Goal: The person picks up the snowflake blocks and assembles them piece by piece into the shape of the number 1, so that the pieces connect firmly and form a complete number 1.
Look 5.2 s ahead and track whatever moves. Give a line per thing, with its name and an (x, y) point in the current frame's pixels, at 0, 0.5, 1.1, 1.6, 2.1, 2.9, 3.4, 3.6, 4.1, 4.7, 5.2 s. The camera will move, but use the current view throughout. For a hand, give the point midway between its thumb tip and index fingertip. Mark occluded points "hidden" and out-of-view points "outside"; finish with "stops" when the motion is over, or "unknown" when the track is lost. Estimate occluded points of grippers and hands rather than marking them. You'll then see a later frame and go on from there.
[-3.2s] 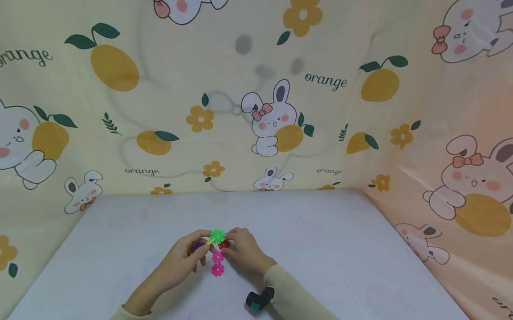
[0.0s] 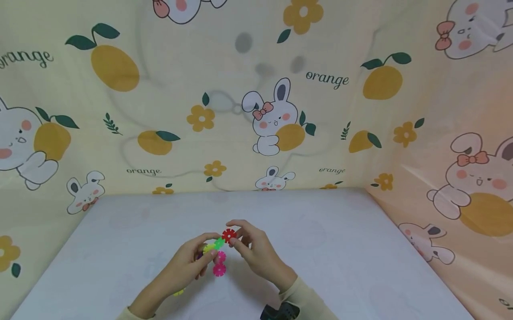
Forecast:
multicolored snowflake block chain: (208, 251) (206, 252) (206, 253) (205, 254) (204, 254) (197, 254) (197, 254) (197, 254) (197, 254) (194, 260) (194, 265)
red snowflake block: (229, 236) (228, 237) (227, 237) (225, 239) (224, 238) (215, 230) (214, 229) (214, 229) (213, 229) (211, 233) (211, 238)
pink snowflake block: (219, 270) (219, 270) (219, 270) (219, 270) (219, 270) (219, 270) (218, 270) (218, 270) (219, 273) (219, 268) (228, 242)
left hand: (227, 244) (227, 246) (225, 247) (227, 248) (225, 247) (216, 237) (215, 236) (215, 235) (216, 236) (212, 242) (219, 243)
right hand: (231, 234) (230, 236) (230, 235) (228, 238) (227, 237) (226, 251) (220, 270) (220, 272) (221, 272) (223, 264) (230, 238)

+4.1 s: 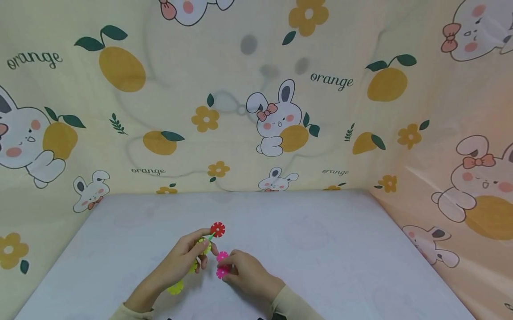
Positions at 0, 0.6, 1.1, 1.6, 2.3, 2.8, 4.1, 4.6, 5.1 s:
multicolored snowflake block chain: (200, 253) (198, 260) (198, 265) (198, 256) (203, 256) stops
red snowflake block: (217, 229) (215, 233) (215, 238) (216, 242) (215, 240) (218, 243) (217, 247) stops
pink snowflake block: (222, 273) (222, 268) (232, 242) (234, 234) (231, 236) (228, 235) (225, 239) stops
left hand: (219, 236) (216, 242) (223, 242) (225, 248) (222, 242) (224, 243) (225, 247) stops
right hand: (224, 272) (226, 264) (233, 238) (237, 232) (234, 234) (232, 233) (227, 237) stops

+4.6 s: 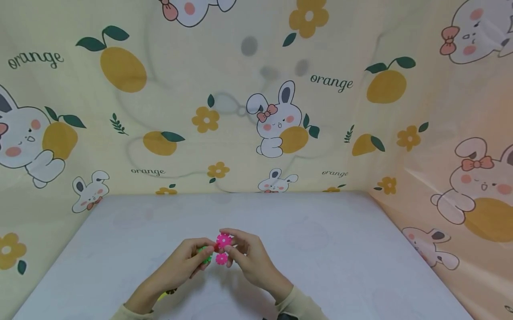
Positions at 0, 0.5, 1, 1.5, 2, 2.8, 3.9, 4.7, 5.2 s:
multicolored snowflake block chain: (203, 259) (203, 258) (203, 260) (202, 259) (203, 260) (196, 270) (194, 272) (189, 275) (183, 282)
red snowflake block: (216, 248) (216, 249) (215, 246) (214, 244) (214, 244) (215, 243) (206, 251) hidden hidden
pink snowflake block: (224, 241) (223, 241) (222, 240) (220, 238) (220, 238) (222, 237) (212, 242) (207, 242) (204, 241)
pink snowflake block: (222, 259) (222, 259) (222, 259) (222, 259) (221, 259) (227, 267) (234, 251) (233, 243) (234, 236)
left hand: (223, 249) (223, 250) (222, 248) (221, 246) (221, 246) (224, 244) (221, 238) (220, 241) (219, 244)
right hand: (225, 240) (225, 240) (232, 230) (228, 243) (226, 262) (228, 266) (236, 249) (235, 240) (236, 232)

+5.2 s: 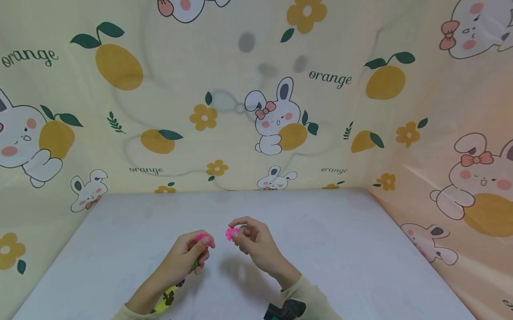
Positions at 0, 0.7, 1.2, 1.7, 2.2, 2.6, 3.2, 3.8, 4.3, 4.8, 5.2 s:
multicolored snowflake block chain: (182, 281) (189, 277) (189, 273) (187, 278) (187, 279) (186, 280) (187, 279) (194, 273) (199, 275) (204, 270) (224, 258)
red snowflake block: hidden hidden (206, 248) (207, 257) (207, 261) (207, 262) (207, 260) (209, 256) (213, 259) (219, 252) (233, 235)
pink snowflake block: (203, 239) (213, 239) (216, 242) (216, 245) (216, 247) (216, 247) (215, 245) (216, 242) (221, 244) (224, 242) (238, 225)
pink snowflake block: (232, 234) (233, 228) (227, 235) (224, 239) (223, 242) (223, 242) (222, 240) (223, 236) (228, 237) (232, 234) (245, 218)
left hand: (218, 243) (226, 244) (227, 246) (225, 245) (225, 248) (225, 250) (225, 247) (225, 243) (227, 244) (228, 245) (232, 253)
right hand: (235, 231) (236, 227) (228, 234) (227, 235) (226, 238) (227, 239) (225, 238) (226, 234) (224, 241) (228, 239) (242, 223)

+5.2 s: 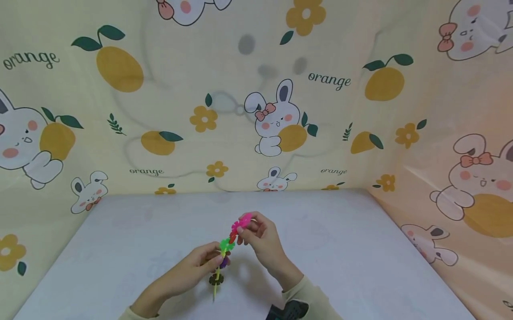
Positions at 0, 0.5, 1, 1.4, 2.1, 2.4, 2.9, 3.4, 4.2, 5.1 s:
multicolored snowflake block chain: (224, 260) (234, 245) (235, 244) (236, 243) (233, 250) (233, 247) (229, 247) (227, 243) (225, 245) (232, 270)
red snowflake block: (232, 236) (240, 231) (242, 230) (243, 229) (249, 223) (250, 222) (246, 222) (247, 224) (243, 225) (237, 242)
pink snowflake block: (238, 227) (245, 221) (246, 220) (247, 219) (254, 215) (255, 213) (252, 213) (254, 217) (251, 219) (238, 233)
pink snowflake block: (245, 220) (252, 213) (253, 213) (254, 212) (261, 207) (263, 207) (259, 205) (262, 211) (259, 213) (240, 224)
left hand: (232, 255) (234, 270) (249, 298) (241, 311) (233, 260) (234, 258) (233, 256) (230, 250) (229, 249) (237, 275)
right hand: (242, 224) (249, 218) (250, 217) (251, 216) (258, 212) (260, 210) (249, 217) (241, 227) (242, 218) (244, 226)

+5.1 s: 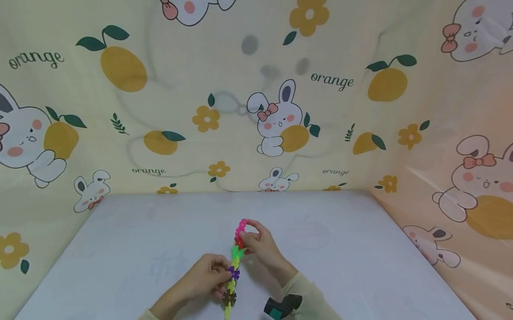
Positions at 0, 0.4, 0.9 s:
red snowflake block: (239, 242) (234, 253) (231, 251)
pink snowflake block: (240, 233) (234, 244) (230, 243)
pink snowflake block: (242, 224) (234, 235) (230, 234)
right hand: (245, 226) (239, 243) (238, 248)

